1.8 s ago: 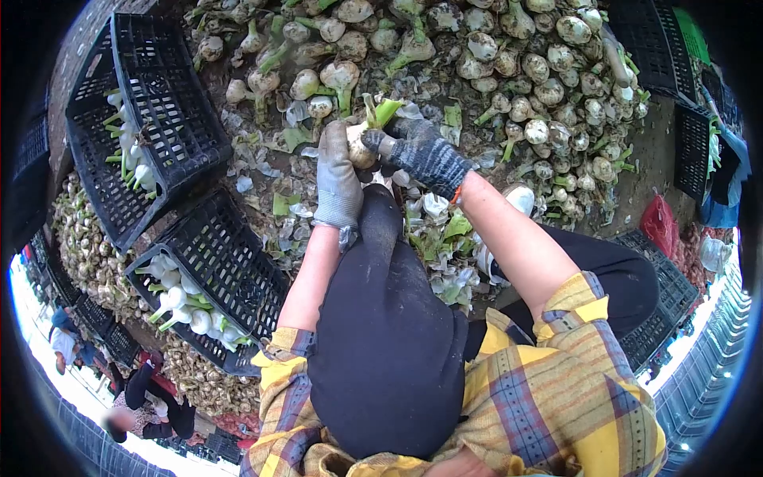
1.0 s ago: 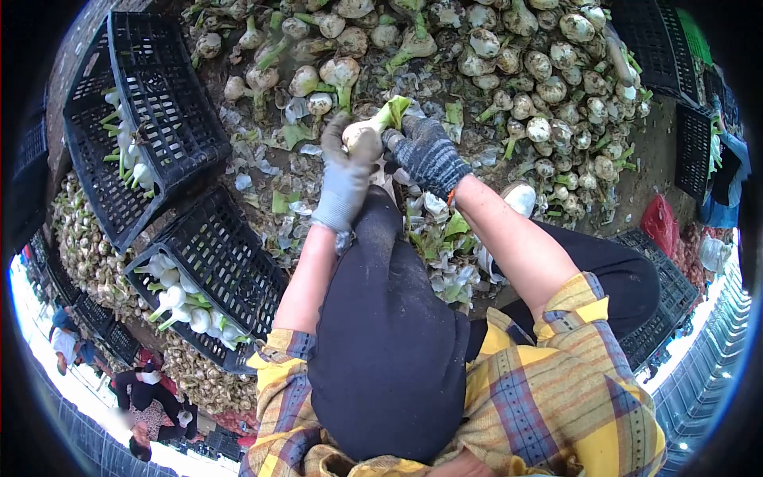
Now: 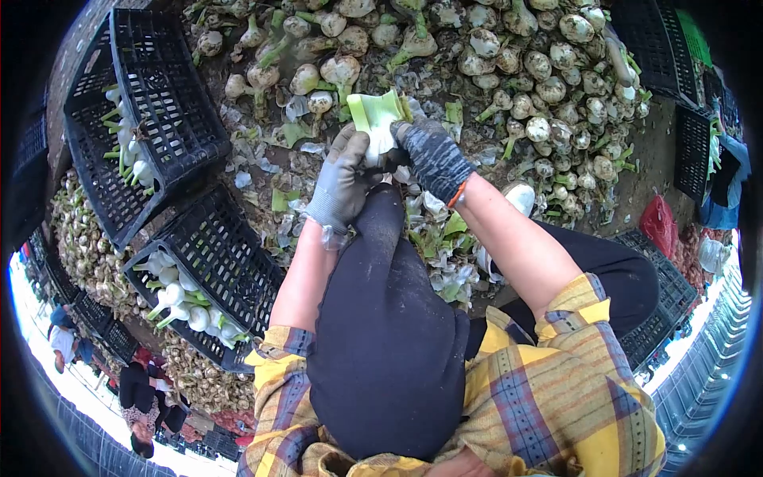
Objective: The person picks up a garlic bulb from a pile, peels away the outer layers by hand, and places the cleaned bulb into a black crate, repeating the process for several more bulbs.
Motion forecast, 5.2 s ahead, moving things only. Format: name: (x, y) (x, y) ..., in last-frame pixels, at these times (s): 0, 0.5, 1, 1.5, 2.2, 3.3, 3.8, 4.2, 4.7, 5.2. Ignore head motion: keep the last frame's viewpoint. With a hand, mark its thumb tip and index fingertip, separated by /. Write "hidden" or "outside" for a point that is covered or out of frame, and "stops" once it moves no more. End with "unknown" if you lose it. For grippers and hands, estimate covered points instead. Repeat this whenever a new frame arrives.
garlic bulb with short thick green stem: (370, 145) (357, 140) (342, 149) (358, 156) (353, 146) stops
left hand: (358, 133)/(366, 128) (338, 121)/(351, 120) (308, 122)/(336, 120) (334, 126)/(359, 122) (336, 123)/(346, 117) (344, 124)/(352, 113) (330, 121)/(342, 113) stops
right hand: (393, 124)/(387, 129) (402, 123)/(390, 118) (381, 144)/(392, 125) (381, 152)/(377, 152) (403, 125)/(398, 131) (376, 147)/(364, 148) (387, 150)/(382, 137) (377, 148)/(373, 151) (383, 151)/(384, 145) (371, 145)/(361, 143)

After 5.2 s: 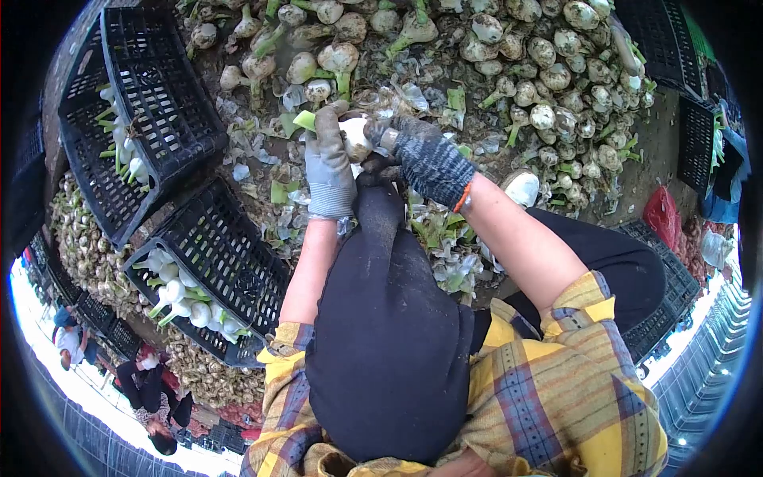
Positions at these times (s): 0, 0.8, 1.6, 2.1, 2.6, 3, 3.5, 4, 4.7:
garlic bulb with short thick green stem: (355, 137) (333, 139) (351, 134) (350, 134) (345, 134) (356, 145) (340, 148) (321, 157) hidden
left hand: (332, 113)/(343, 106) (294, 120)/(323, 111) (322, 113)/(334, 102) (319, 114)/(339, 112) (332, 114)/(348, 122) (322, 121)/(349, 124) (303, 130)/(338, 121) (277, 142)/(318, 131) (207, 272)/(184, 266)
right hand: (371, 133)/(360, 131) (399, 134)/(406, 130) (359, 133)/(358, 131) (364, 140)/(355, 137) (349, 103)/(355, 98) (381, 90)/(384, 93) (389, 109)/(388, 93) (369, 198)/(367, 186) (389, 155)/(390, 143)

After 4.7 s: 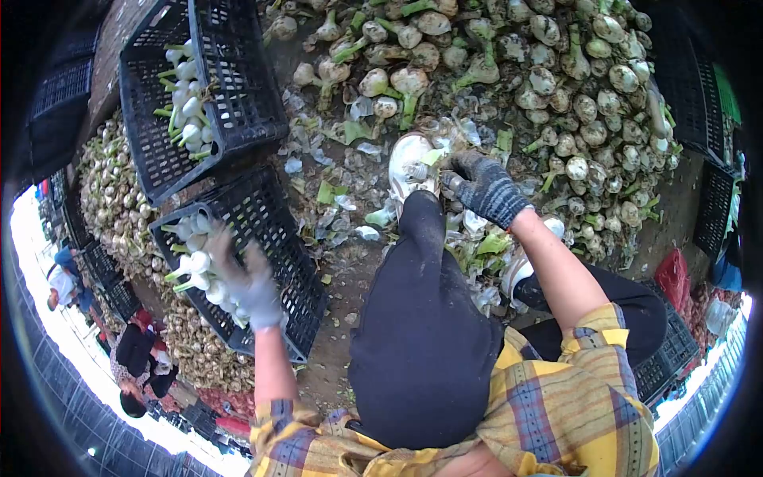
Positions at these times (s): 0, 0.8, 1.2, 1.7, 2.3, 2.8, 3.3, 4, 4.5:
small garlic bulb with thin green stem: (385, 107) (390, 117) (427, 136) (427, 146) (422, 142) (422, 148) (427, 150) (421, 160) (424, 162)
left hand: (252, 247)/(230, 235) (395, 110)/(382, 110) (424, 119)/(425, 114) (425, 131)/(422, 125) (436, 133)/(432, 123) (410, 123)/(429, 131) (415, 131)/(421, 133) (402, 129)/(421, 138) (409, 131)/(427, 140)
right hand: (447, 177)/(448, 168) (431, 158)/(439, 131) (452, 139)/(444, 129) (441, 149)/(438, 148) (454, 144)/(455, 134) (447, 144)/(449, 134) (451, 145)/(453, 133) (446, 151)/(434, 158) (447, 155)/(431, 150)

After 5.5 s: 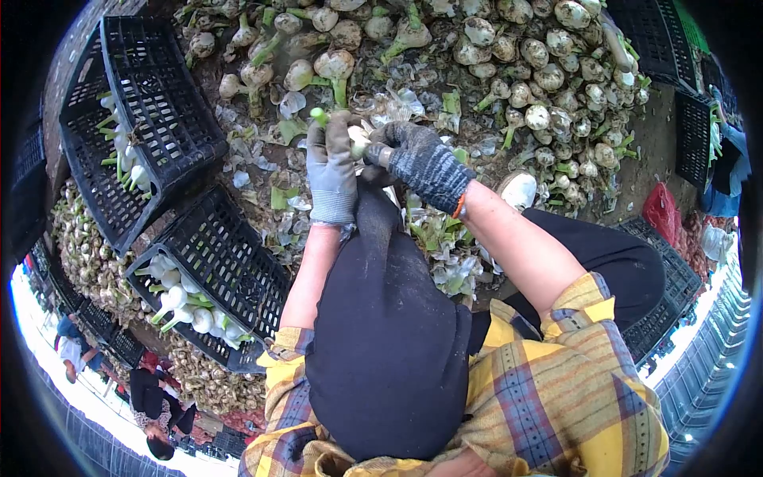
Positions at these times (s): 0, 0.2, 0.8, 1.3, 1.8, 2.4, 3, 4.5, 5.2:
left hand: (337, 124)/(349, 118) (323, 121)/(343, 118) (335, 129)/(337, 116) (319, 123)/(336, 117) (324, 124)/(339, 118) (332, 124)/(343, 116) (332, 126)/(349, 115) (315, 127)/(339, 124) (309, 127)/(328, 125)
right hand: (373, 146)/(372, 146) (390, 136)/(385, 133) (374, 140)/(365, 143) (390, 127)/(377, 136) (373, 140)/(360, 142) (367, 138)/(357, 142) (368, 138)/(357, 145) (366, 165)/(362, 150) (368, 158)/(374, 145)

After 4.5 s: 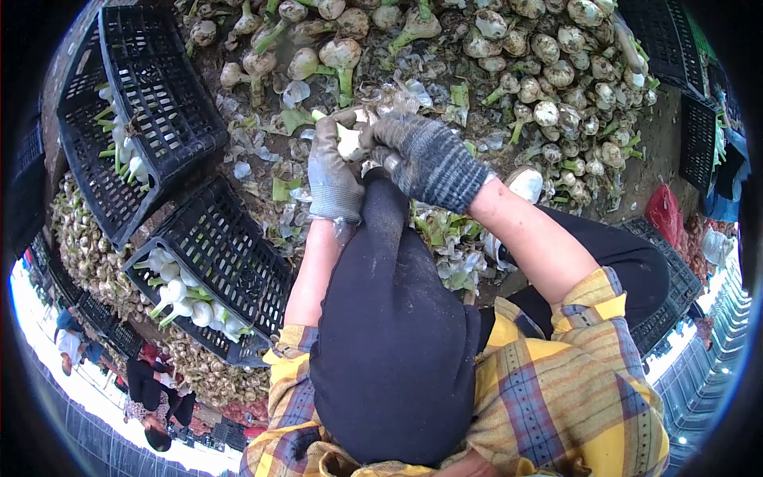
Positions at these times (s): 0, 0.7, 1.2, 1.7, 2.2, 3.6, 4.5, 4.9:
small garlic bulb with thin green stem: (351, 142) (349, 136) (344, 141) (360, 130) (75, 199) (117, 164) stops
large garlic bulb with long green stem: (303, 63) (303, 63) (303, 63) (303, 63) (303, 63) (343, 132) (352, 129) (353, 123)
left hand: (321, 117)/(345, 115) (314, 116)/(334, 115) (312, 118)/(334, 122) (328, 112)/(347, 113) (87, 227)/(107, 167) (307, 106)/(327, 94) (317, 105)/(350, 103) (357, 114)/(343, 100)
right hand: (374, 158)/(370, 142) (375, 150)/(381, 137) (382, 176)/(375, 168) (393, 108)/(387, 98) (389, 133)/(387, 127) (346, 116)/(360, 120) (377, 125)/(380, 123) (393, 115)/(393, 107)

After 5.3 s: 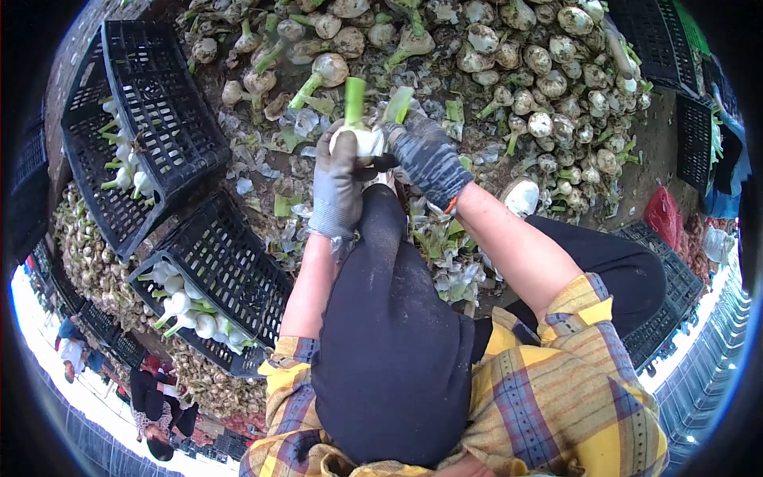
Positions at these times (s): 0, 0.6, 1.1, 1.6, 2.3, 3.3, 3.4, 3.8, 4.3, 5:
large garlic bulb with long green stem: (355, 142) (322, 149) (358, 166) (360, 170) (363, 152) (370, 159) (370, 160) (370, 158) (330, 156) (360, 172)
left hand: (344, 132)/(354, 126) (293, 137)/(330, 135) (331, 138)/(355, 124) (335, 138)/(358, 122) (371, 147)/(344, 124) (354, 149)/(367, 137) (346, 148)/(369, 139) (360, 143)/(358, 131) (292, 141)/(325, 133) (328, 137)/(357, 130)
right hand: (387, 128)/(386, 122) (409, 143)/(410, 137) (364, 147)/(357, 143) (379, 153)/(366, 132) (389, 134)/(392, 127) (399, 157)/(393, 151) (401, 159)/(391, 153) (395, 148)/(393, 134) (417, 143)/(418, 121) (382, 164)/(380, 164)

